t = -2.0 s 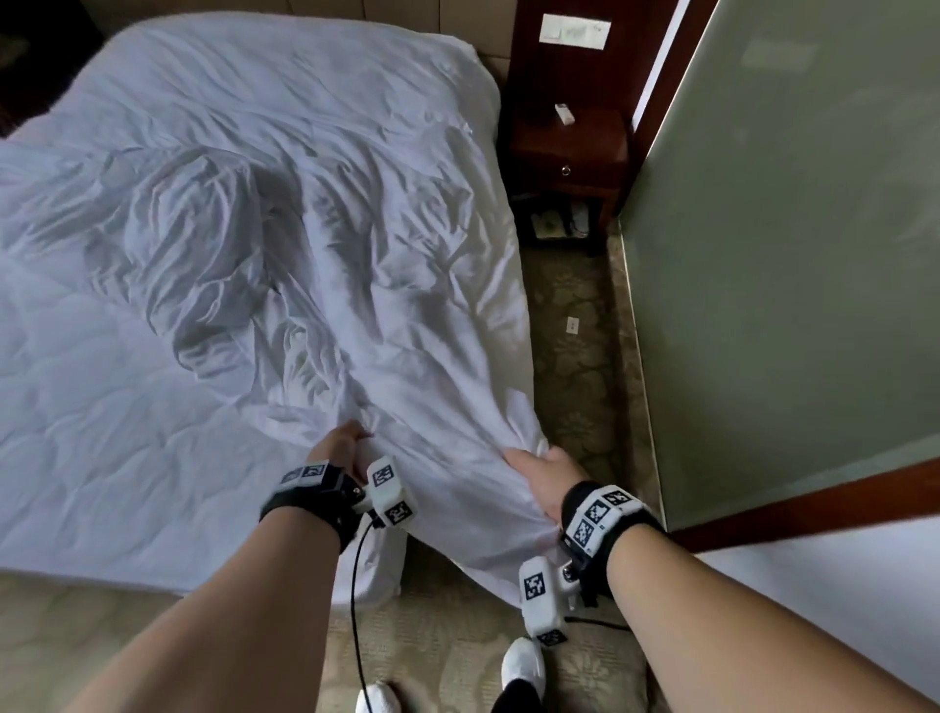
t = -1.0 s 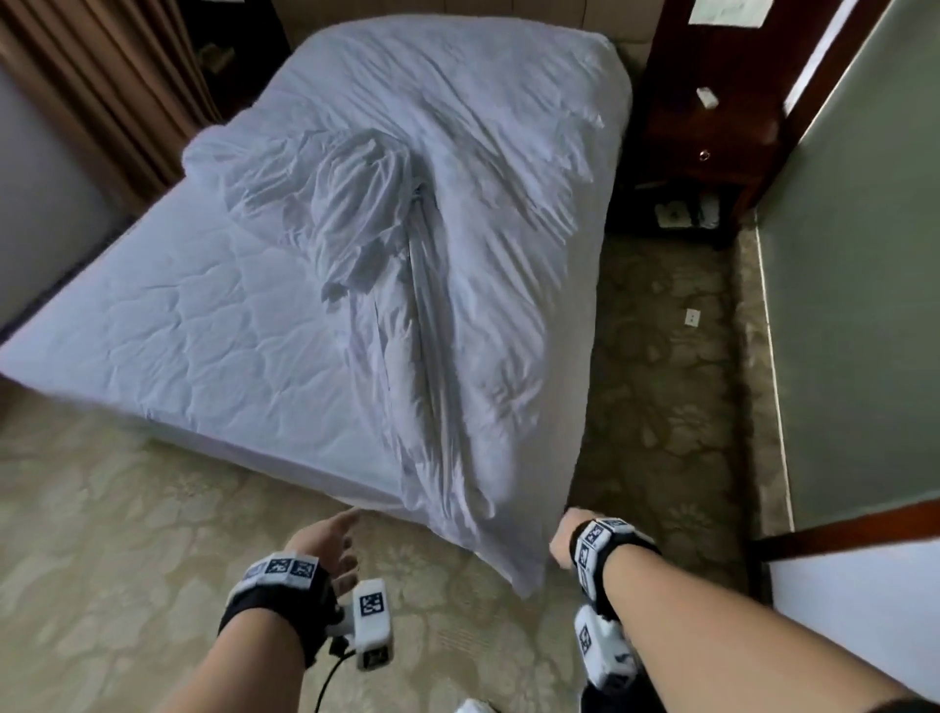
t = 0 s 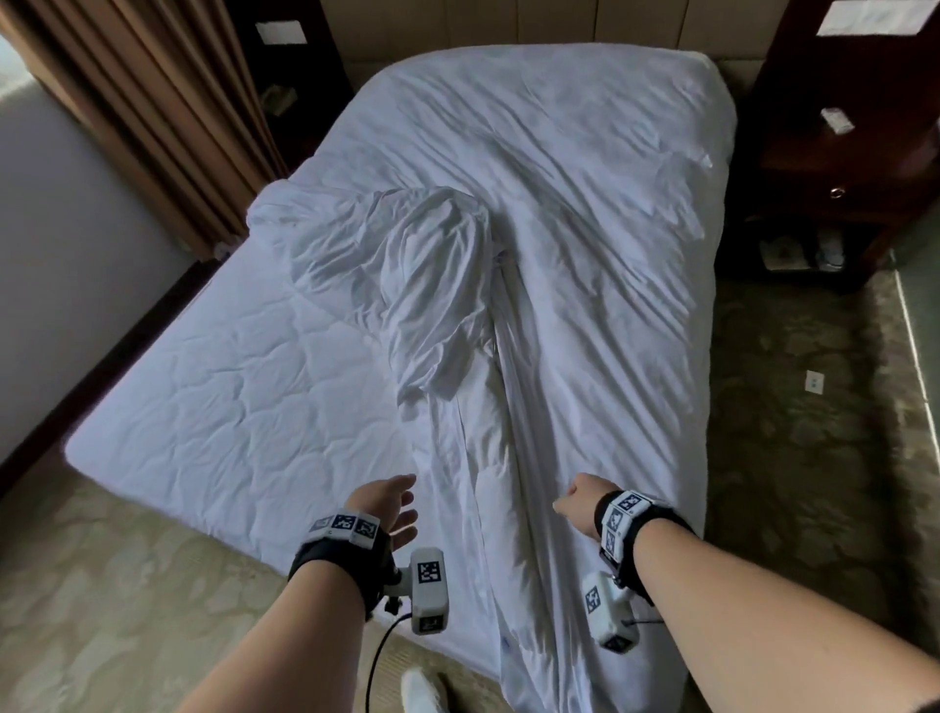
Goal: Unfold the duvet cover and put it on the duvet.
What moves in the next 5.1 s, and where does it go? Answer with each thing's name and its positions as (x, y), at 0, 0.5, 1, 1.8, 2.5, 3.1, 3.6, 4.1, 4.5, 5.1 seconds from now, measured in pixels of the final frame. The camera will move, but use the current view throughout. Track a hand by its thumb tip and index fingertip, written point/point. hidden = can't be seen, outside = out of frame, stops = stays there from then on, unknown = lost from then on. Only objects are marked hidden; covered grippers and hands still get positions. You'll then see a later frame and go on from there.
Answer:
white duvet in its cover: (536, 287) (536, 287) (536, 287) (475, 266) (378, 249) (351, 249) (334, 243) (304, 233) (321, 236) (312, 252)
left hand: (416, 480)/(413, 491) (356, 361)/(361, 368) (357, 334)/(361, 339) (373, 379)/(366, 388) (290, 399)/(297, 407) (276, 378)/(287, 378) (179, 398)/(219, 397) (218, 330)/(203, 345) (250, 370)/(258, 377) (195, 312)/(186, 329)
right hand: (560, 504)/(572, 501) (447, 433)/(460, 437) (445, 396)/(473, 396) (404, 426)/(413, 429) (325, 322)/(360, 358) (217, 431)/(253, 436) (257, 326)/(294, 361) (201, 374)/(220, 392) (224, 367)/(236, 401) (236, 313)/(252, 328)

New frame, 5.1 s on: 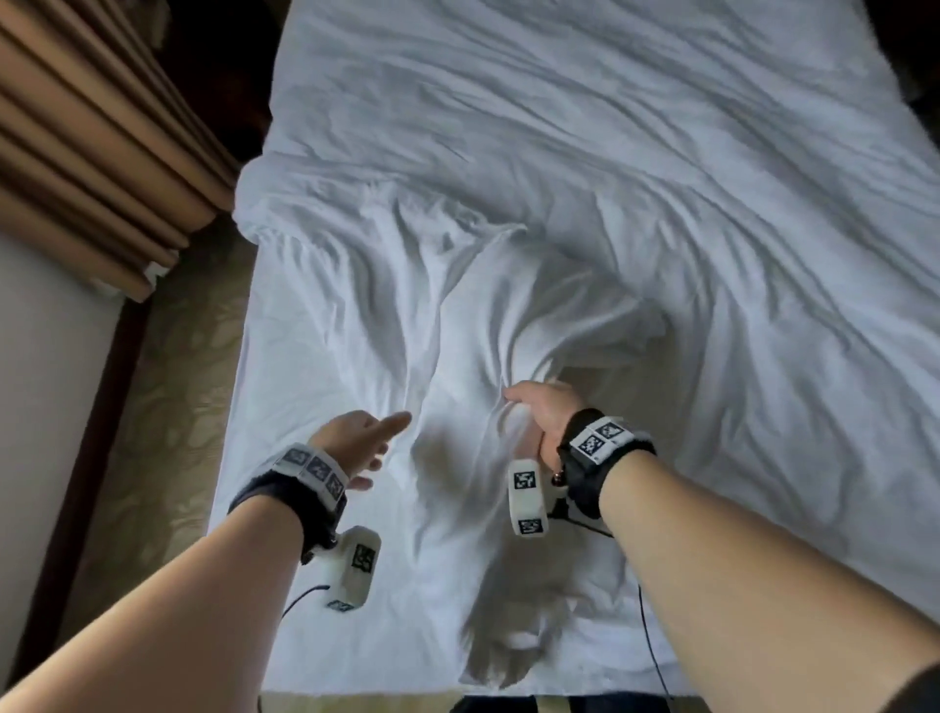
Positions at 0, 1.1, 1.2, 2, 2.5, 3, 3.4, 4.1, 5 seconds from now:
white duvet in its cover: (602, 250) (543, 236) (533, 254) (677, 390) (590, 495) outside outside outside (543, 251)
left hand: (410, 416)/(391, 445) (354, 541)/(335, 537) (336, 497)/(304, 496) (335, 545)/(358, 505) (140, 661)/(179, 620) outside outside outside outside
right hand: (496, 395)/(506, 405) (424, 351)/(427, 383) (379, 360)/(383, 381) (360, 609)/(365, 623) outside/(169, 633) outside outside outside outside

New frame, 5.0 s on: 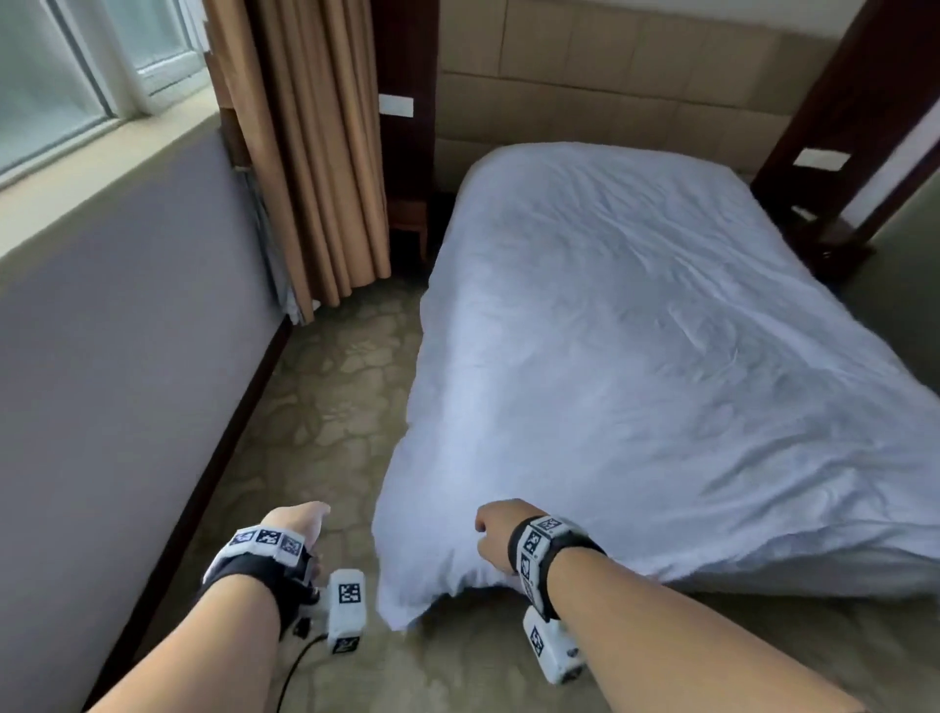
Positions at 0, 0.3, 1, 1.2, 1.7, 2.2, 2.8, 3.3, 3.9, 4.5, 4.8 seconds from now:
white duvet in its cover: (639, 338) (639, 338) (639, 338) (639, 338) (639, 338) (844, 413) outside outside (925, 426) outside outside
left hand: (330, 512)/(320, 540) (494, 452)/(482, 472) (840, 480)/(822, 497) (844, 465)/(829, 482) (875, 473)/(889, 496) (930, 502)/(922, 539) outside outside outside/(939, 561) outside outside
right hand: (487, 540)/(477, 534) (652, 532)/(652, 538) outside outside outside outside/(927, 506) outside outside outside outside outside

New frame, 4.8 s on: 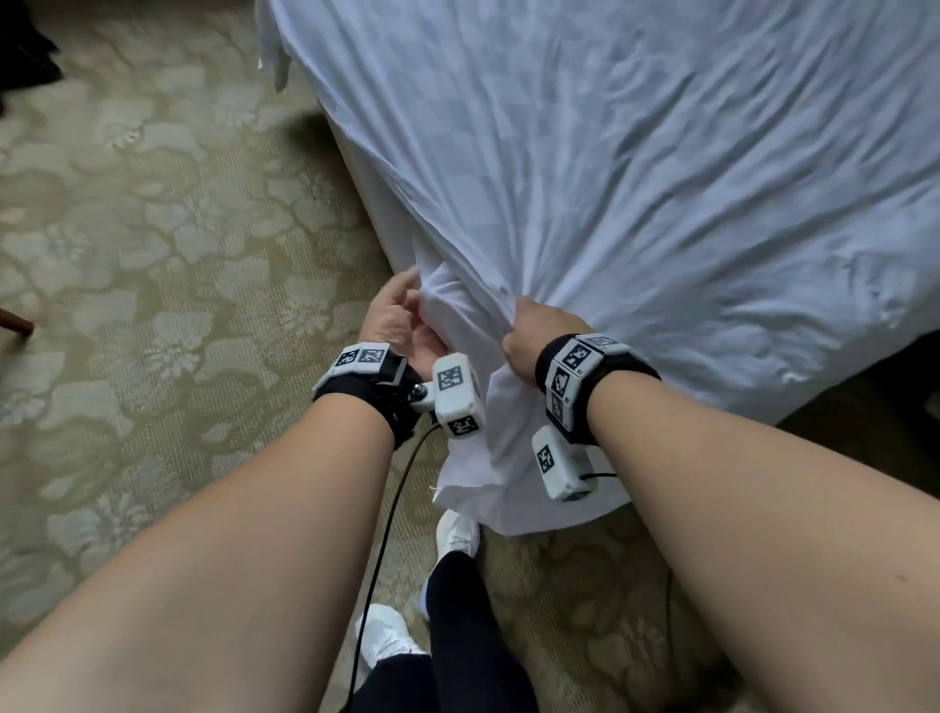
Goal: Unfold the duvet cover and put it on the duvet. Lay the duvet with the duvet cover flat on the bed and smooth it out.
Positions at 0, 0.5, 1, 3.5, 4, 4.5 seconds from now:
white duvet in its cover: (624, 140) (626, 148) (634, 170) (647, 126) stops
left hand: (433, 277)/(457, 294) (470, 252)/(465, 308) (461, 333)/(437, 354) outside outside (924, 178)/(875, 212)
right hand: (520, 332)/(520, 319) (502, 361)/(508, 340) (473, 395)/(468, 379) outside outside outside

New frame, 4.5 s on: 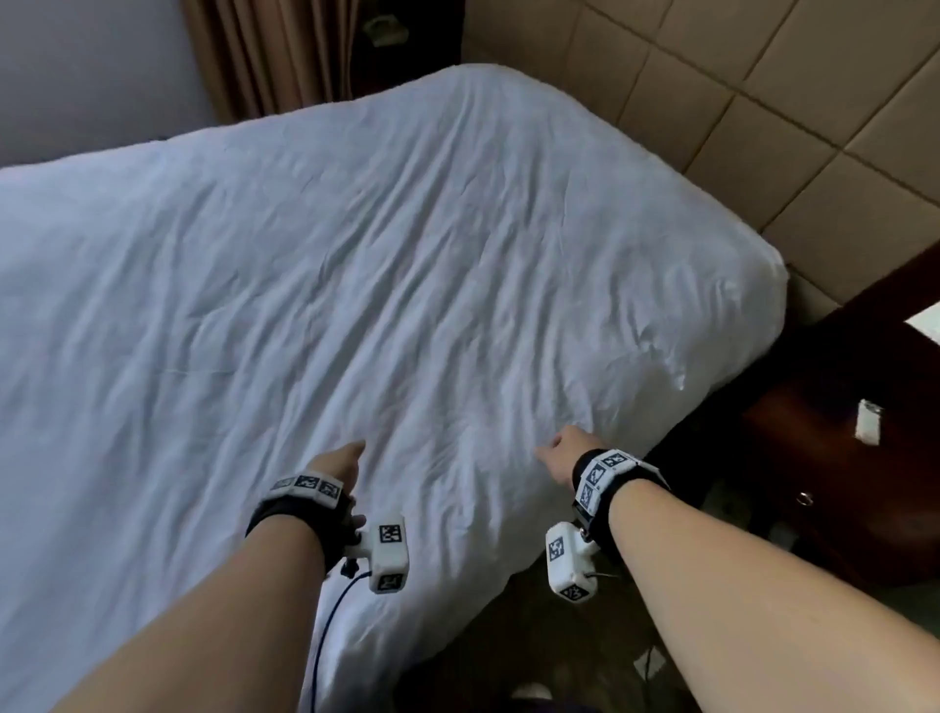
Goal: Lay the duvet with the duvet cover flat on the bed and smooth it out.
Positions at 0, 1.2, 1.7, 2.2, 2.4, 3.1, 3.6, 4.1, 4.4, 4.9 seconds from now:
white duvet in its cover: (338, 309) (425, 390) (518, 318) (569, 342) (575, 332) (583, 257) (607, 242) (542, 205) (542, 205) (465, 277)
left hand: (364, 440)/(352, 470) (470, 599)/(483, 612) (588, 463)/(589, 490) (599, 448)/(621, 461) (616, 460)/(637, 476) (611, 292)/(586, 275) (688, 310)/(664, 296) (617, 249)/(596, 233) (497, 239)/(472, 225) (479, 265)/(454, 254)
right hand: (535, 455)/(549, 457) (559, 477)/(561, 470) (671, 403)/(664, 375) (659, 368)/(650, 375) (679, 381)/(674, 386) (633, 283)/(623, 266) (707, 285)/(708, 270) (697, 244)/(710, 249) (560, 221)/(563, 222) (474, 263)/(467, 246)

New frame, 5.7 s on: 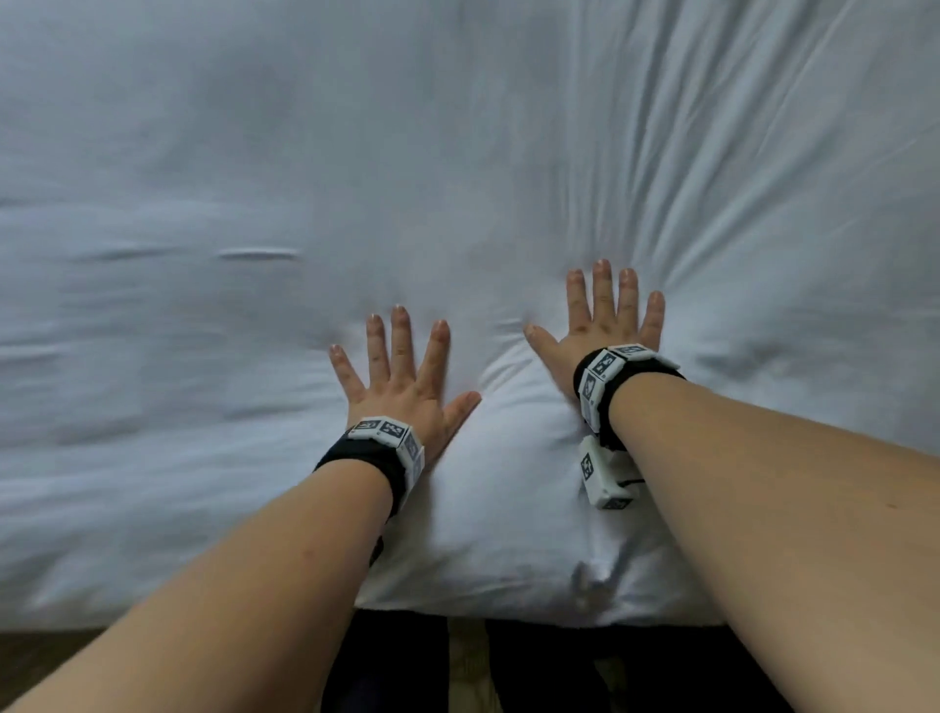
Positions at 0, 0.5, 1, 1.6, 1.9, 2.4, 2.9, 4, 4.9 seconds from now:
white duvet in its cover: (426, 235) (430, 321) (390, 118) (390, 118) (390, 118) (675, 2) (739, 49) outside (378, 163)
left hand: (475, 387)/(437, 322) (501, 494)/(457, 408) (498, 483)/(476, 343) (747, 82)/outside (794, 43)/outside (875, 106)/(829, 31) outside (798, 439)/(906, 343) (456, 229)/(425, 169)
right hand: (532, 324)/(578, 272) (559, 448)/(615, 396) (702, 553)/(710, 516) (928, 115)/outside outside outside outside outside (470, 146)/(490, 88)

